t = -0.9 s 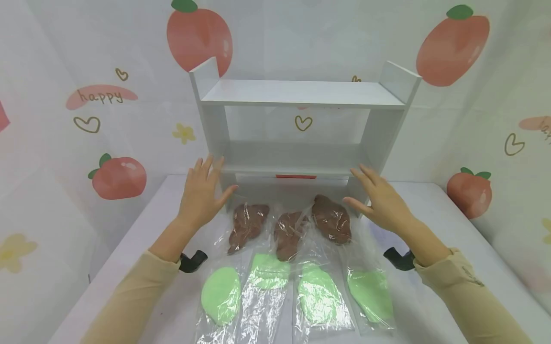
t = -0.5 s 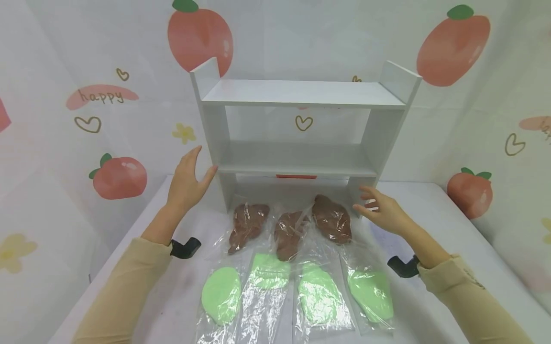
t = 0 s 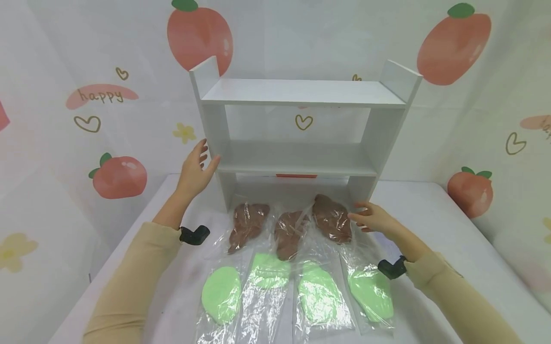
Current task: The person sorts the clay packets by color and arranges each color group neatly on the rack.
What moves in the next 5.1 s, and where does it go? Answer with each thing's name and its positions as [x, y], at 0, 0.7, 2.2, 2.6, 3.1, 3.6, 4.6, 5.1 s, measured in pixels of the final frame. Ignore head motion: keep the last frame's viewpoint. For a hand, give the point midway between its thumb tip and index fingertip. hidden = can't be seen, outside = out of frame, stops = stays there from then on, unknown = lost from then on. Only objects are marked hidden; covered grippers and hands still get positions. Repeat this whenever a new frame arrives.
brown clay packet: [332, 219] [332, 219] [334, 208] [336, 199] [331, 204] [322, 208] [308, 193] [301, 170]
right hand: [351, 211] [343, 219] [345, 205] [348, 197] [345, 199] [336, 202] [326, 185] [322, 161]

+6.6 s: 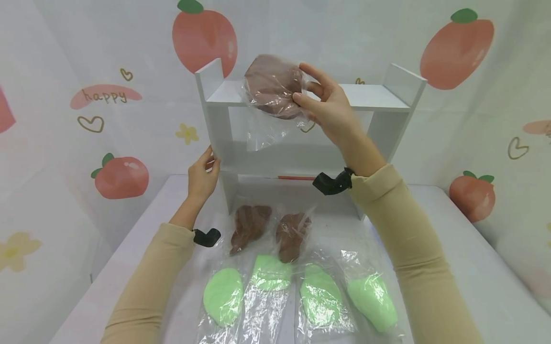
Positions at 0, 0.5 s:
right hand: [294, 77] [278, 76]

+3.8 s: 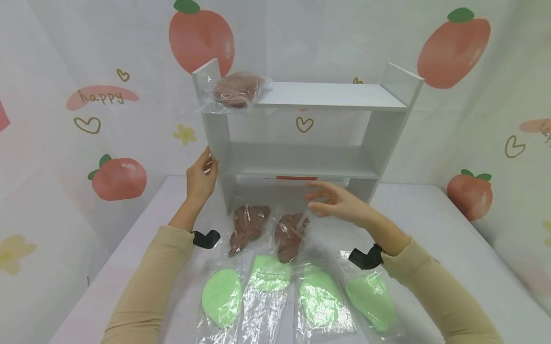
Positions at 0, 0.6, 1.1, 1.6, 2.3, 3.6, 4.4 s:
right hand: [304, 196] [312, 219] [308, 227] [302, 233] [300, 233] [304, 232] [303, 223]

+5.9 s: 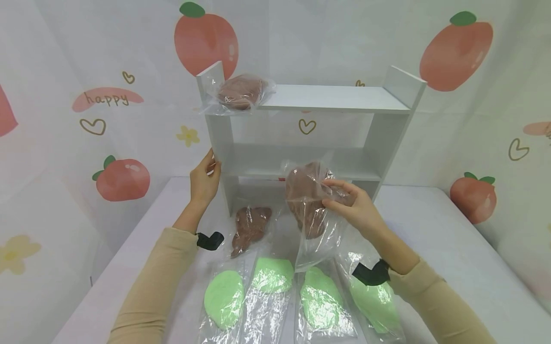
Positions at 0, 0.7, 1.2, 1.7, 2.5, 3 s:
brown clay packet: [309, 198] [313, 176] [319, 148] [322, 124] [314, 94] [301, 89]
right hand: [320, 194] [329, 172] [337, 141] [339, 112] [329, 81] [315, 76]

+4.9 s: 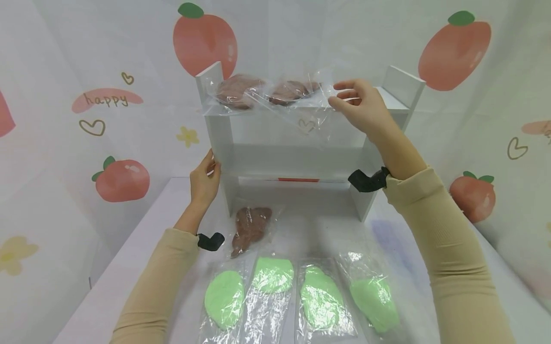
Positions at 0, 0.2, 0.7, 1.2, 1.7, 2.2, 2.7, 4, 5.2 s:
right hand: [330, 91] [332, 102] [325, 148] [304, 194] [290, 211] [277, 221] [268, 224] [253, 225] [259, 226]

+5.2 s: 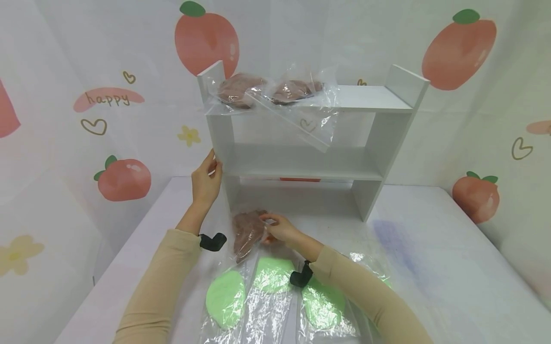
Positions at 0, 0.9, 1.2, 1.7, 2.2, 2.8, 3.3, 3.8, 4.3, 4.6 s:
brown clay packet: [249, 232] [259, 232] [263, 230] [273, 226] [282, 221] [294, 212] [304, 201] [312, 190] [329, 149] [342, 127]
right hand: [260, 226] [268, 221] [273, 224] [284, 221] [296, 217] [310, 209] [322, 202] [335, 190] [356, 147] [367, 122]

